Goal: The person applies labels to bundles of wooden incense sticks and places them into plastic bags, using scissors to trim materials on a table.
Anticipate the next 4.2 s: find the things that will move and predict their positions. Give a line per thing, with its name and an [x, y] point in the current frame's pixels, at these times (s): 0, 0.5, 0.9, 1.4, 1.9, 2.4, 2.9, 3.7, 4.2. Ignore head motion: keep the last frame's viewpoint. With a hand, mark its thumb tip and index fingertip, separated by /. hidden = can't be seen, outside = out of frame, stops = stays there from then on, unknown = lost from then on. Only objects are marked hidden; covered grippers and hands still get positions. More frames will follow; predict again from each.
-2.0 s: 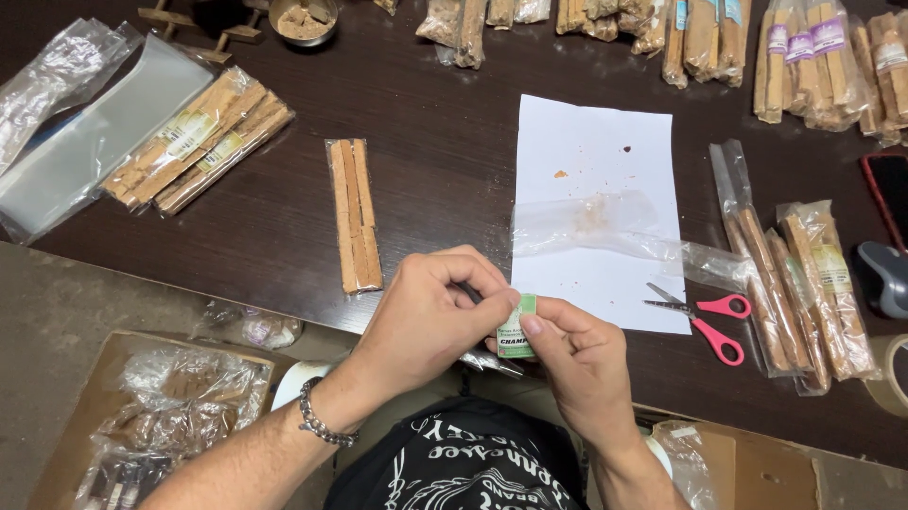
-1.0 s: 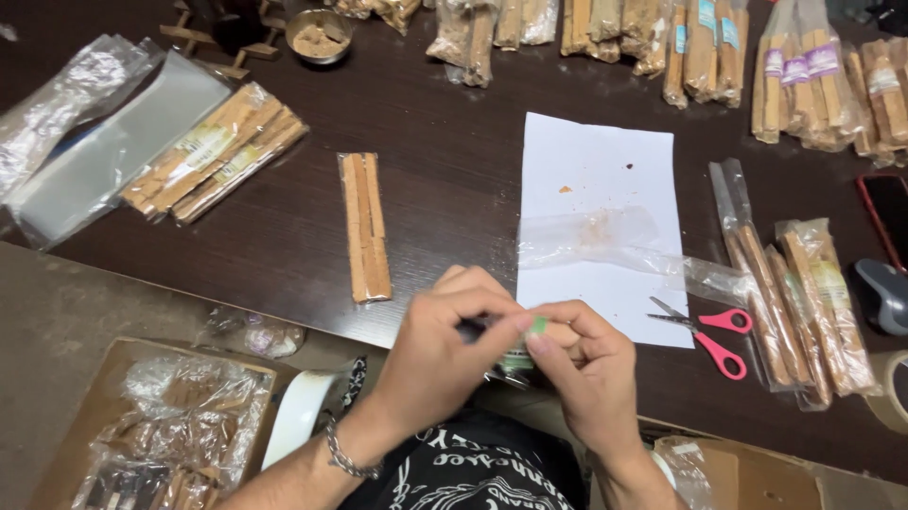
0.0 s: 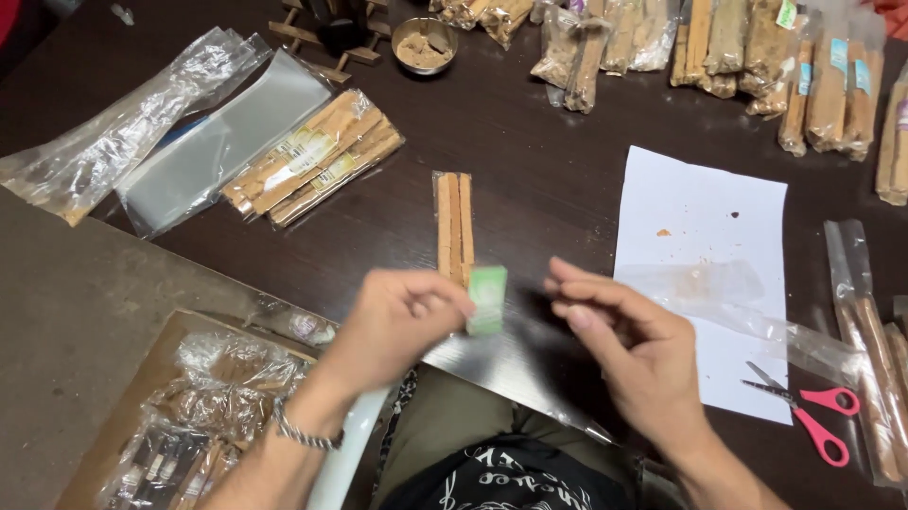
green paper label: [487, 300] [458, 249] stops
left hand: [463, 310]/[474, 316] [450, 247]/[449, 263] [447, 245]/[445, 261] [443, 248]/[442, 264] [451, 267]/[474, 246] [421, 271]/[447, 203] [452, 261]/[458, 238] [453, 274]/[458, 240] [443, 245]/[447, 217]
right hand: [570, 317]/[559, 290] [502, 358]/[502, 267] [472, 362]/[473, 253] [463, 369]/[461, 260] [461, 368]/[462, 261] [460, 367]/[461, 261] [459, 339]/[457, 239] [469, 334]/[462, 239] [671, 402]/[680, 336]

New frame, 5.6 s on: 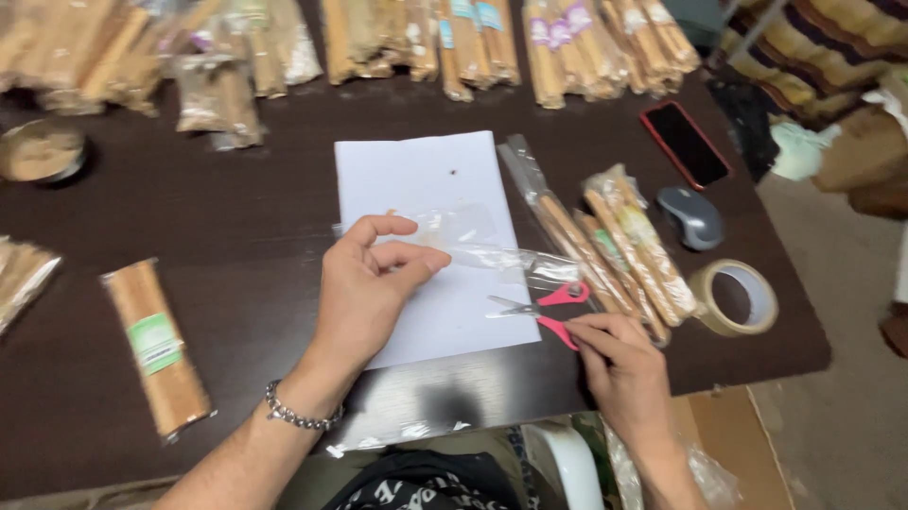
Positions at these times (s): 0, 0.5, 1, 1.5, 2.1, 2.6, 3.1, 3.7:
left hand: [438, 260]/[417, 238] [230, 403]/[199, 381] [110, 396]/[79, 364] [125, 379]/[107, 339] [128, 376]/[109, 340] [88, 374]/[85, 338] [100, 429]/[126, 388] [92, 440]/[106, 385]
right hand: [579, 338]/[565, 330] [435, 379]/[427, 354] [209, 398]/[204, 382] [182, 434]/[160, 375] [189, 459]/[149, 375] [184, 460]/[150, 379] [178, 462]/[145, 365] [209, 457]/[149, 370]

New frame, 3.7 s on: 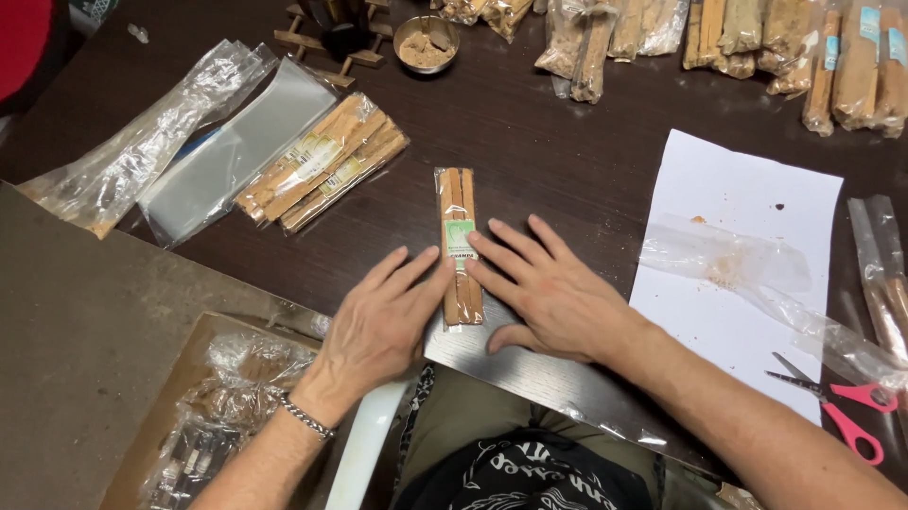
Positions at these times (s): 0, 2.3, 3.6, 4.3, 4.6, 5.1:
green paper label: [460, 245] [345, 170] [341, 163] stops
flat wrapped pack of wooden incense sticks: [460, 248] [348, 166] [348, 158] stops
empty clear plastic wrapping: [752, 280] [752, 280] [752, 280] [738, 275] [705, 241] [613, 224]
left hand: [424, 300]/[457, 263] [354, 196]/[333, 137] [555, 113]/[619, 151] [710, 258]/[703, 279] [682, 222]/[680, 254] [608, 237]/[595, 243]
right hand: [487, 359]/[463, 262] outside/[740, 487] [644, 496]/outside outside outside [728, 331]/[751, 286]

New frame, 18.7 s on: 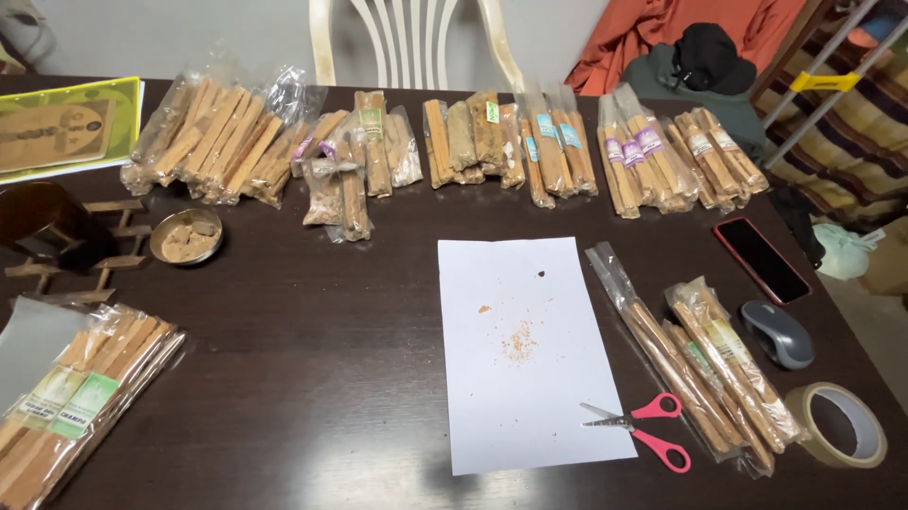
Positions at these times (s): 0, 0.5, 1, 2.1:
long clear bag of incense sticks with green label: [670, 357] [670, 357] [670, 357] [584, 282]

